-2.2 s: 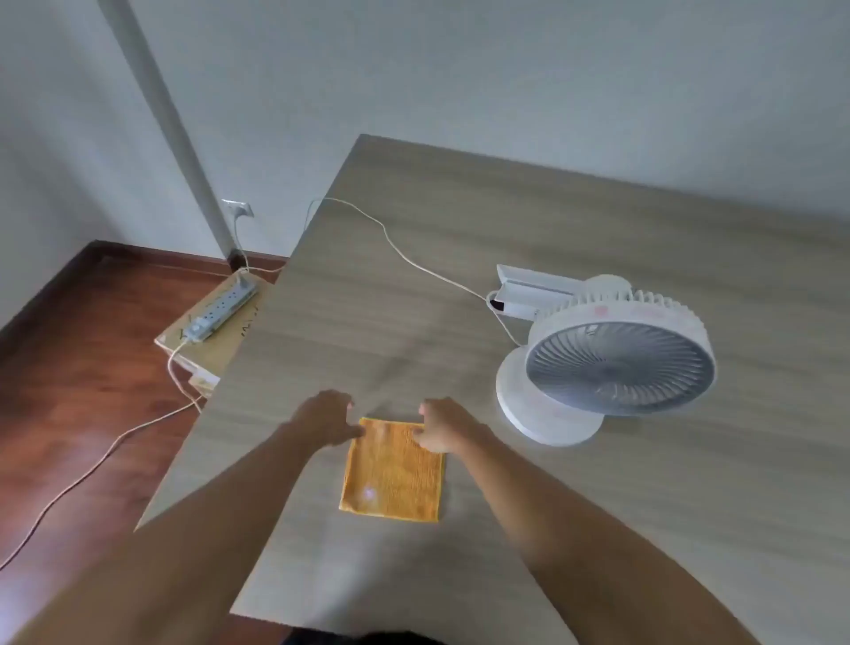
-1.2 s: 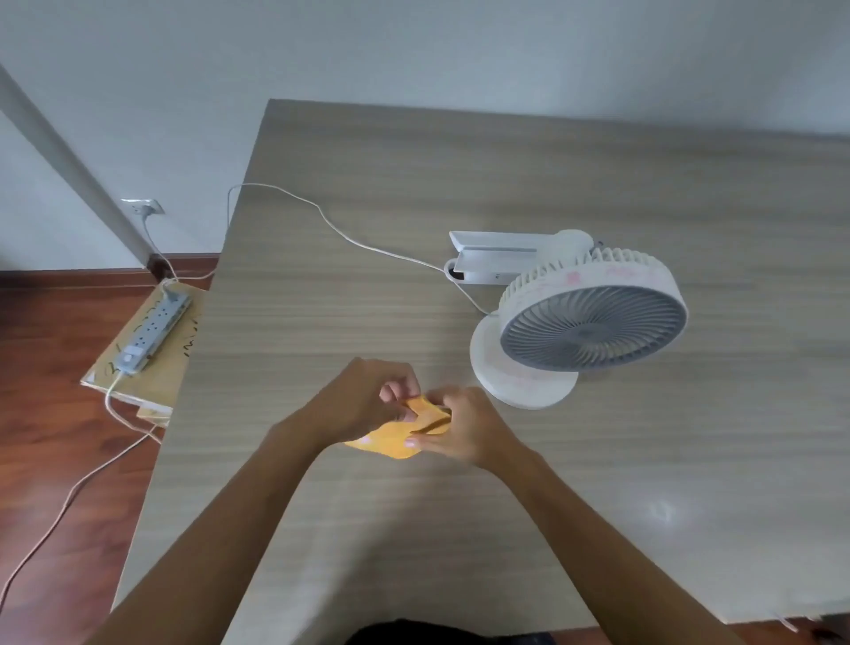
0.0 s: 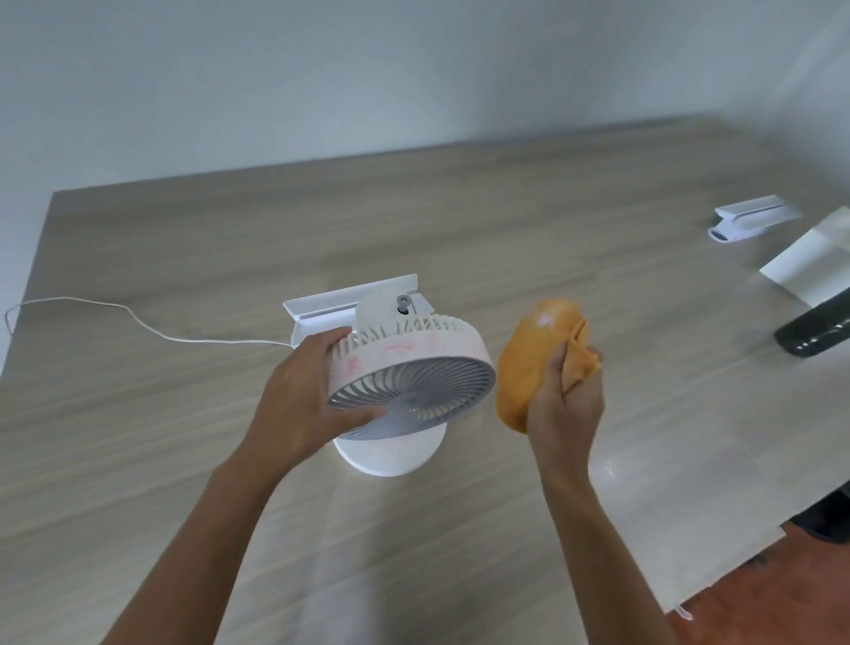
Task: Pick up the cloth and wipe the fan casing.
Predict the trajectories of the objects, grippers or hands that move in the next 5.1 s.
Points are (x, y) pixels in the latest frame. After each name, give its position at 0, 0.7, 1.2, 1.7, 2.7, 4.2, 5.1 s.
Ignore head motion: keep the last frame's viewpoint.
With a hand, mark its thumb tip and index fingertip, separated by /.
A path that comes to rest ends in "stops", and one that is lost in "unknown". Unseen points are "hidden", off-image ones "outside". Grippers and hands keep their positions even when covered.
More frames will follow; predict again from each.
orange cloth: (542, 359) (483, 341) (468, 336) (501, 380) (402, 345) (363, 404) (356, 395)
left hand: (383, 415)/(354, 331) (378, 406)/(361, 336) (380, 406)/(357, 334) (378, 406)/(352, 338) (361, 382)/(345, 372) (322, 369)/(328, 338) (358, 350)/(344, 317)
right hand: (563, 345)/(558, 344) (472, 351)/(479, 318) (457, 340)/(455, 311) (504, 360)/(488, 353) (353, 379)/(369, 312) (459, 382)/(444, 321) (468, 386)/(449, 320)

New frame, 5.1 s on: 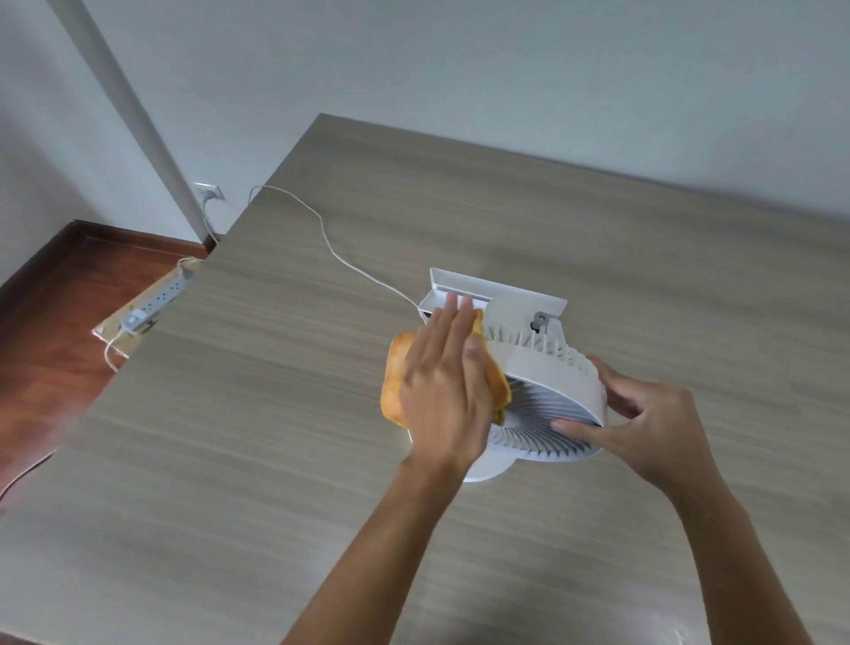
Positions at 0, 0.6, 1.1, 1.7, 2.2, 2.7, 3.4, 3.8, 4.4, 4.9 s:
orange cloth: (442, 378) (475, 370) (424, 417) (483, 360) (427, 398) (413, 393) (469, 370) (472, 460) (412, 368) (463, 365)
left hand: (466, 338)/(470, 301) (460, 329)/(466, 295) (409, 366)/(443, 357) (588, 386)/(589, 340) (401, 361)/(437, 346) (398, 372)/(429, 358) (517, 363)/(519, 316) (438, 400)/(472, 400) (396, 344)/(416, 309) (600, 387)/(588, 312)
right hand: (557, 436)/(574, 360) (557, 432)/(569, 355) (563, 434)/(578, 358) (573, 429)/(565, 377) (555, 440)/(568, 362) (553, 438)/(563, 363) (553, 440)/(558, 366) (544, 439)/(555, 362) (540, 434)/(549, 366) (564, 409)/(537, 388)

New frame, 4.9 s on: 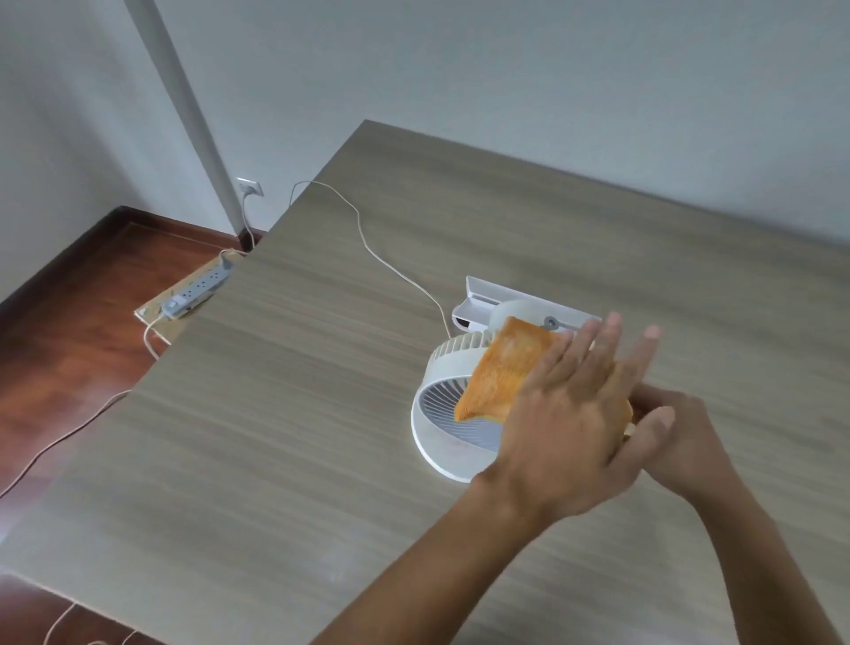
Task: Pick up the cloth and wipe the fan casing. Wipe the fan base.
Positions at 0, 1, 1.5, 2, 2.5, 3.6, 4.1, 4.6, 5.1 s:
orange cloth: (515, 372) (546, 387) (550, 453) (581, 455) (543, 362) (497, 471) (493, 511) (501, 512) (506, 520)
left hand: (655, 405)/(646, 331) (457, 395)/(485, 328) (455, 394)/(484, 327) (460, 400)/(491, 327) (460, 388)/(489, 344) (457, 403)/(486, 339) (456, 443)/(443, 337) (445, 485)/(415, 391) (442, 499)/(428, 425)
right hand: (612, 424)/(586, 401) (580, 376)/(586, 352) (606, 440)/(576, 420) (625, 437)/(591, 417) (469, 342)/(479, 325) (506, 442)/(488, 437) (544, 489)/(495, 474) (528, 495)/(512, 478) (508, 518)/(510, 491)

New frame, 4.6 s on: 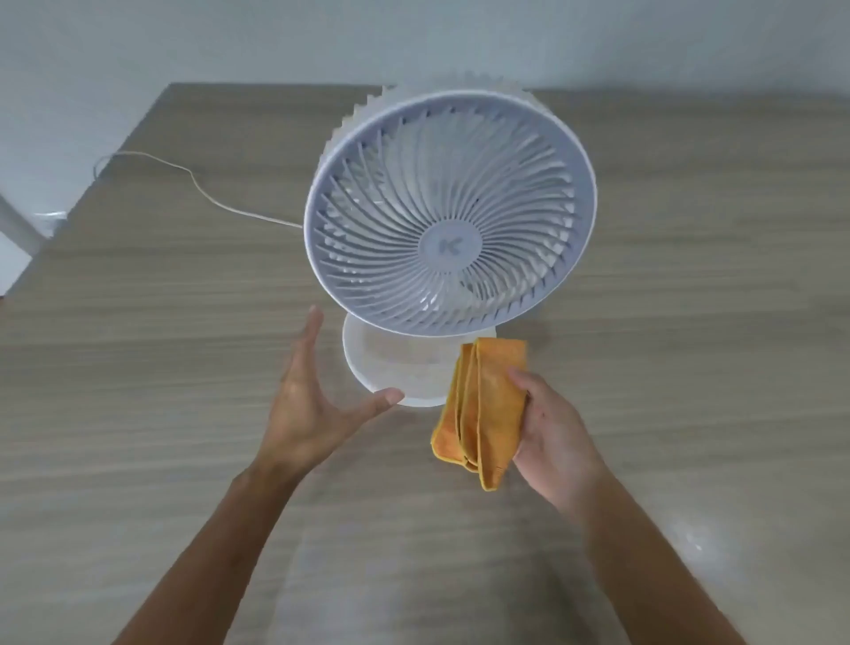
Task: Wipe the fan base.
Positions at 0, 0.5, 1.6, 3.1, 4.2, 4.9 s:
orange cloth: (482, 410) (492, 418) (450, 314) (397, 352) (408, 329) (468, 400)
left hand: (398, 398)/(317, 305) (403, 423)/(351, 344) (406, 400)/(377, 309) (401, 405)/(368, 305) (402, 359)/(401, 309) (472, 458)/(466, 370)
right hand: (505, 371)/(479, 368) (493, 411)/(483, 383) (463, 325)/(464, 332) (413, 366)/(407, 330) (479, 380)/(474, 343) (487, 384)/(479, 345)

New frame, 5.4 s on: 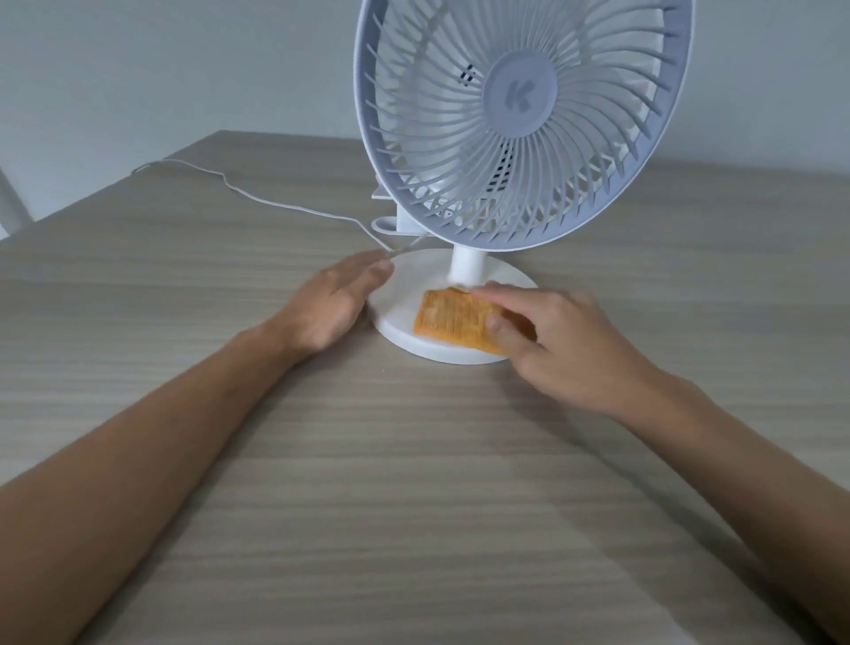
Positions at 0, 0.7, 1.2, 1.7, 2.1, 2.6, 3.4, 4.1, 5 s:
orange cloth: (465, 321) (514, 308) (492, 271) (501, 315) (463, 308) (510, 319) (489, 311) (479, 306) (467, 303)
left hand: (387, 262)/(400, 255) (383, 299)/(387, 262) (384, 297)/(388, 264) (387, 297)/(392, 265) (378, 290)/(392, 268) (377, 289)/(394, 265) (378, 293)/(394, 269) (504, 340)/(488, 295) (512, 327)/(481, 292)
right hand: (491, 316)/(466, 291) (530, 327)/(508, 297) (499, 272)/(488, 278) (450, 326)/(445, 288) (410, 328)/(398, 285) (529, 337)/(510, 302) (427, 325)/(425, 282) (526, 375)/(527, 298) (501, 376)/(518, 297)

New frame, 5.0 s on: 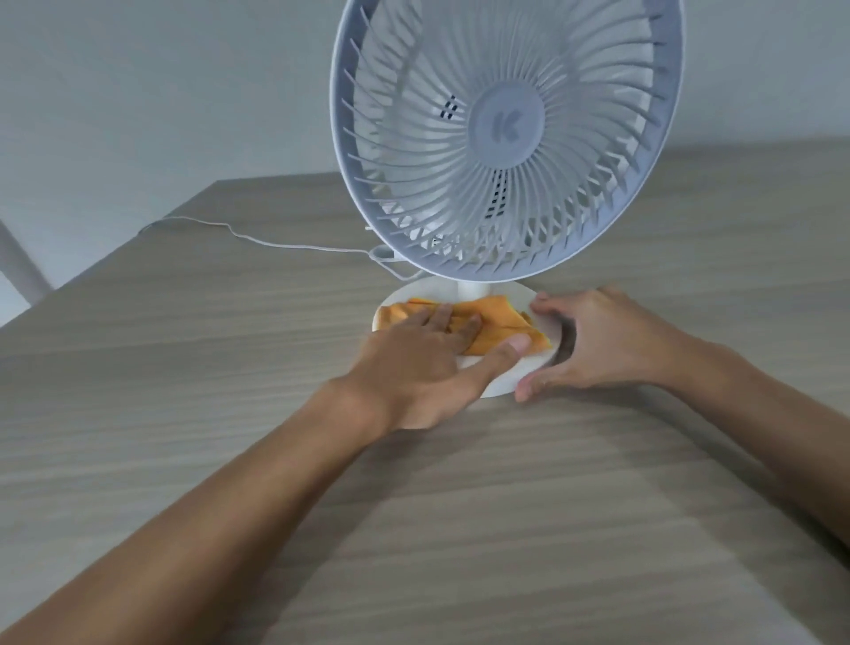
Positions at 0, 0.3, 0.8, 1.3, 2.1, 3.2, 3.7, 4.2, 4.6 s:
orange cloth: (471, 324) (472, 318) (450, 297) (478, 368) (454, 297) (441, 331) (457, 330) (552, 286) (510, 286)
left hand: (519, 346)/(485, 310) (463, 314)/(458, 297) (439, 281)/(438, 273) (483, 405)/(483, 342) (444, 269)/(434, 262) (392, 314)/(391, 304) (452, 378)/(422, 265) (449, 371)/(407, 271) (452, 368)/(423, 275)
right hand: (515, 396)/(524, 310) (508, 387)/(546, 337) (499, 368)/(547, 335) (526, 366)/(532, 330) (517, 365)/(528, 301) (442, 350)/(427, 306) (481, 343)/(454, 322) (555, 254)/(562, 261) (523, 287)/(528, 309)

